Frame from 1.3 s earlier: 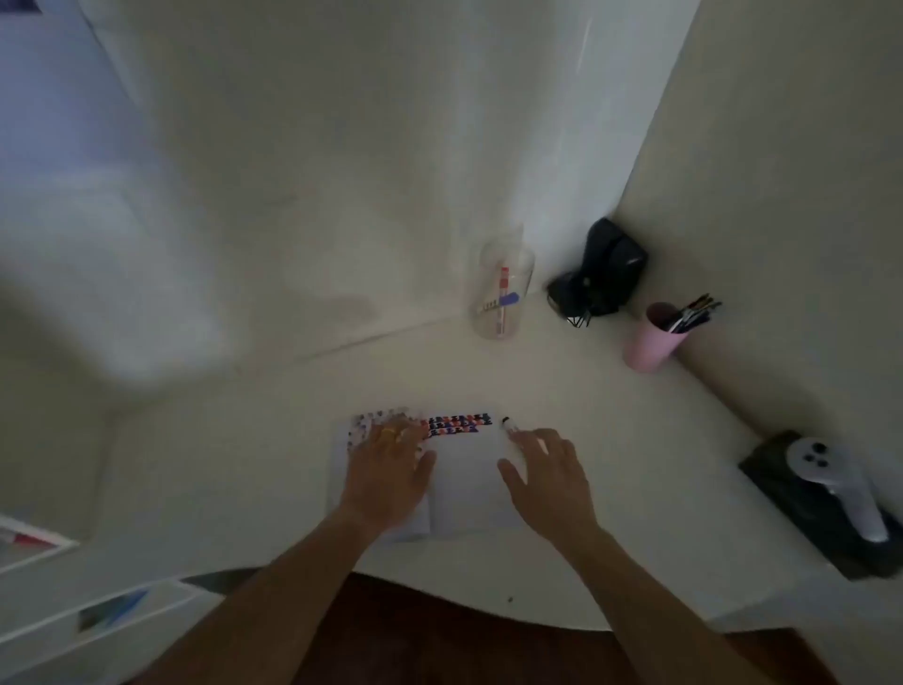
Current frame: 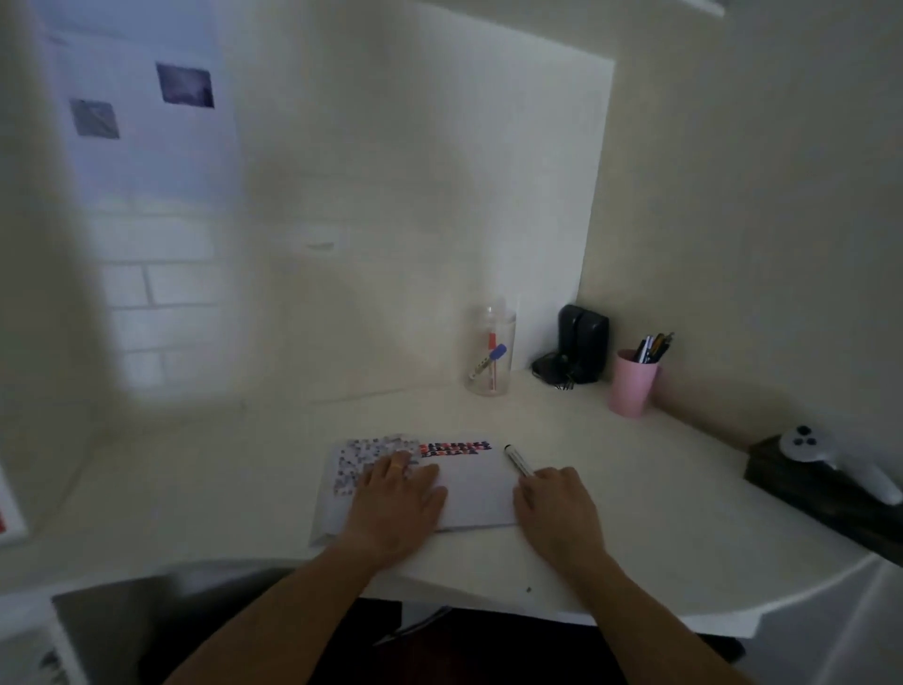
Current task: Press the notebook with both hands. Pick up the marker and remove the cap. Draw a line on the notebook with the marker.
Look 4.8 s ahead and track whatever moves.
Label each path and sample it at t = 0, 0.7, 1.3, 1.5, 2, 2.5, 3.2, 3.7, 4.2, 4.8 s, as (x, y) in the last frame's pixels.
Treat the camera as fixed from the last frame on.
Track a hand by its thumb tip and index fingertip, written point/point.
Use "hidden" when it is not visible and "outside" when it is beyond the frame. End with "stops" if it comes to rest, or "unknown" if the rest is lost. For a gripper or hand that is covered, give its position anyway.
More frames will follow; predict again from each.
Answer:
white whiteboard marker with black ends: (522, 466) (483, 402) (497, 417) (495, 414) (496, 411) (531, 401) (514, 431) stops
black marker cap: hidden hidden (461, 426) (460, 423) (452, 418) (444, 413) (443, 434) stops
left hand: (439, 488)/(430, 472) (454, 435)/(448, 427) (471, 433)/(468, 417) (470, 425)/(467, 424) (471, 415)/(455, 435) (457, 413)/(455, 430) (454, 465)/(468, 436) (454, 465)/(465, 438) stops
right hand: (524, 486)/(528, 504) (497, 410)/(490, 395) (489, 418)/(483, 416) (488, 414)/(479, 416) (489, 406)/(483, 422) (520, 398)/(509, 399) (487, 445)/(487, 445) stops

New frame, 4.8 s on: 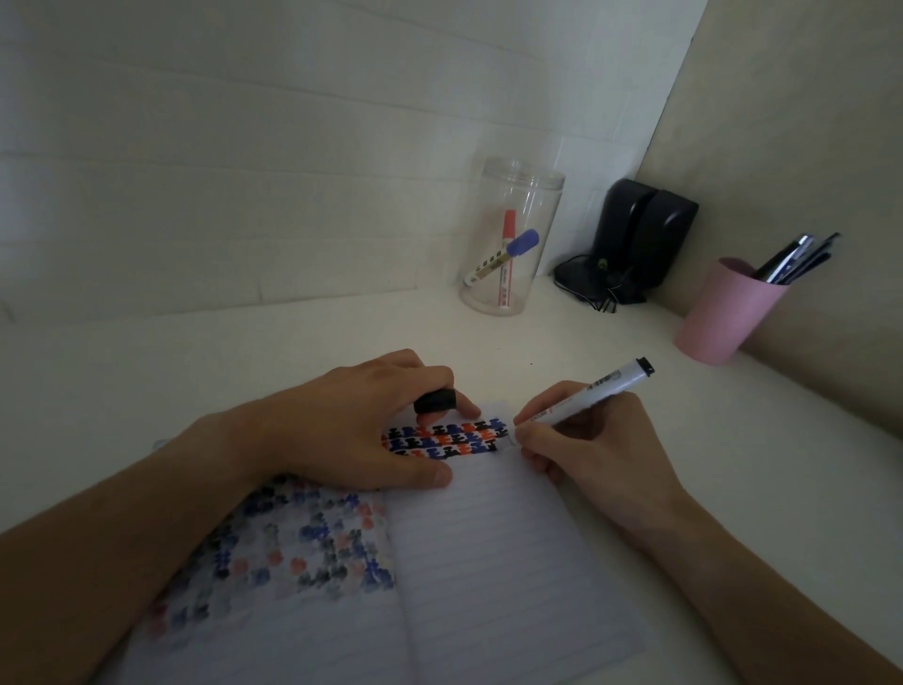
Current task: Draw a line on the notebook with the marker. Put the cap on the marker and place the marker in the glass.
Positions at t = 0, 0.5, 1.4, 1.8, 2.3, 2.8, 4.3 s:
white whiteboard marker with black ends: (574, 404) (595, 384) (571, 372) (543, 378) (547, 372) (545, 382) (550, 101)
black marker cap: (435, 401) (435, 401) (443, 369) (452, 373) (462, 363) (475, 368) (572, 41)
left hand: (462, 474)/(480, 426) (458, 471)/(483, 407) (452, 377)/(456, 368) (461, 380)/(470, 369) (466, 374)/(471, 349) (470, 351)/(473, 375) (402, 354)/(396, 373)
right hand: (517, 431)/(521, 432) (532, 394)/(534, 385) (571, 372)/(547, 359) (555, 377)/(526, 363) (560, 383)/(537, 358) (552, 395)/(537, 370) (557, 100)/(575, 34)

